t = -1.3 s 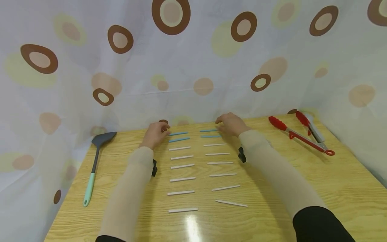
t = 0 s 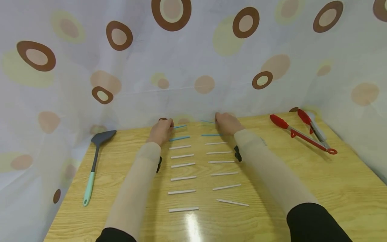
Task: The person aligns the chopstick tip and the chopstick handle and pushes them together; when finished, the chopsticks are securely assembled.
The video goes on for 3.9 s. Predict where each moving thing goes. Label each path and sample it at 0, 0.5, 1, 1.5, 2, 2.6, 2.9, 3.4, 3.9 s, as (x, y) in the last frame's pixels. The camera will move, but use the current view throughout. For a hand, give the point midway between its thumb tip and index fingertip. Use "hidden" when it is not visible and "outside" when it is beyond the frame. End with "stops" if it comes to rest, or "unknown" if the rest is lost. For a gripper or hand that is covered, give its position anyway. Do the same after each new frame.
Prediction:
blue chopstick handle: (178, 127) (179, 123) (181, 131) (185, 133) (185, 133) (184, 135) (184, 136) (181, 135) (180, 141)
blue chopstick tip: (210, 122) (214, 121) (215, 128) (211, 128) (212, 128) (210, 131) (209, 132) (206, 130) (201, 133)
left hand: (179, 129) (181, 124) (186, 134) (189, 135) (190, 135) (189, 136) (190, 136) (188, 136) (187, 143)
right hand: (221, 124) (222, 122) (222, 129) (219, 130) (220, 129) (219, 132) (218, 134) (215, 131) (209, 133)

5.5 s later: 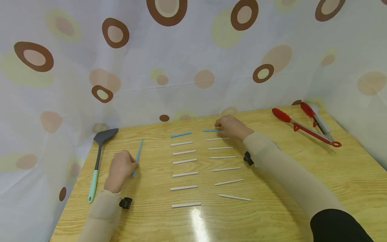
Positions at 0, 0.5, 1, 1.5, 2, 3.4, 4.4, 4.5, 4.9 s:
blue chopstick handle: (136, 165) (127, 166) (128, 159) stops
blue chopstick tip: (141, 147) (130, 148) stops
blue chopstick handle: (181, 134) (181, 134) (181, 134) (181, 134) (181, 134) (178, 120) (183, 122) stops
blue chopstick tip: (212, 130) (212, 130) (212, 130) (212, 130) (209, 130) (209, 117) (205, 118) stops
left hand: (143, 164) (136, 165) (137, 161) (173, 138) (186, 132) (183, 122) (188, 123) (188, 124) (188, 127)
right hand: (220, 131) (219, 131) (218, 131) (219, 130) (220, 130) (218, 120) (214, 120) stops

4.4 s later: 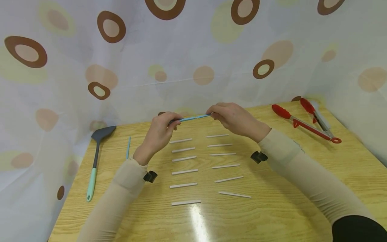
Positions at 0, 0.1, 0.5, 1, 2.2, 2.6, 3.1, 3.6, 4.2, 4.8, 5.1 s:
blue chopstick handle: (182, 120) (182, 120) (183, 123) (183, 124) (181, 125) (180, 126) (180, 126) (181, 129) (171, 132) (145, 148) (140, 152)
blue chopstick tip: (205, 116) (205, 116) (206, 118) (205, 119) (201, 120) (200, 121) (198, 121) (197, 123) (192, 121) (154, 135) (146, 139)
left hand: (187, 120) (187, 121) (187, 124) (189, 126) (188, 127) (188, 127) (186, 129) (187, 131) (176, 135) (150, 151) (141, 159)
right hand: (213, 117) (214, 117) (214, 118) (212, 120) (209, 122) (208, 122) (206, 123) (204, 123) (207, 121) (218, 129) (219, 132)

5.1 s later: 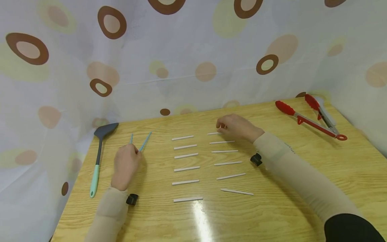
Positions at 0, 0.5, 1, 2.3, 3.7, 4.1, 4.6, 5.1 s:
blue chopstick handle: (141, 149) (140, 151) (136, 159) (127, 158) stops
blue chopstick tip: (148, 136) (142, 138) (137, 140) (133, 141) stops
white chopstick handle: (183, 138) (183, 138) (183, 138) (184, 138) (181, 119) (183, 119) (186, 119) (187, 121)
white chopstick tip: (216, 133) (216, 133) (216, 133) (215, 132) (212, 116) (207, 116) (207, 116) (207, 119)
left hand: (144, 156) (141, 157) (144, 158) (190, 138) (186, 120) (188, 120) (191, 120) (192, 122)
right hand: (221, 129) (223, 133) (223, 133) (223, 130) (220, 117) (217, 117) stops

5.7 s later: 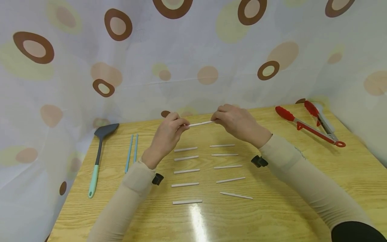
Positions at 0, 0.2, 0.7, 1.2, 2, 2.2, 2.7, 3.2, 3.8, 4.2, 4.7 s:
white chopstick handle: (189, 126) (189, 125) (187, 126) (185, 127) (184, 126) (183, 132) (168, 133) (148, 148) (143, 157) (143, 159) (145, 161)
white chopstick tip: (208, 122) (208, 122) (207, 123) (206, 124) (202, 123) (200, 125) (178, 115) (154, 129) (148, 138) stops
left hand: (194, 126) (194, 126) (194, 126) (193, 126) (190, 131) (189, 135) (172, 139) (155, 152) (151, 156) stops
right hand: (217, 122) (218, 122) (216, 123) (215, 123) (211, 122) (209, 124) (212, 123) (223, 139) (225, 145) stops

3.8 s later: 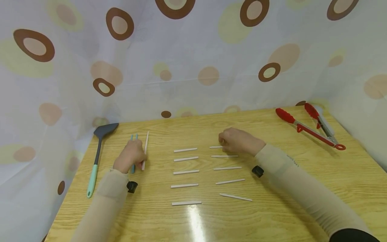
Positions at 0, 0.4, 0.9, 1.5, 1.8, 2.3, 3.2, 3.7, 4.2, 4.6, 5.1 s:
white chopstick handle: (186, 150) (186, 150) (186, 150) (186, 150) (186, 150) (187, 150) (182, 139) (186, 132) (190, 130) (191, 130) (193, 132)
white chopstick tip: (219, 147) (219, 147) (219, 147) (219, 147) (219, 147) (218, 147) (224, 137) (221, 130) (216, 128) (212, 129) (210, 131)
left hand: (151, 156) (151, 157) (151, 159) (163, 150) (183, 146) (192, 149) (188, 139) (192, 133) (195, 130) stops
right hand: (225, 146) (226, 147) (227, 146) (226, 145) (226, 145) (226, 145) (232, 135) (229, 130) (224, 127) (223, 129) (220, 130)

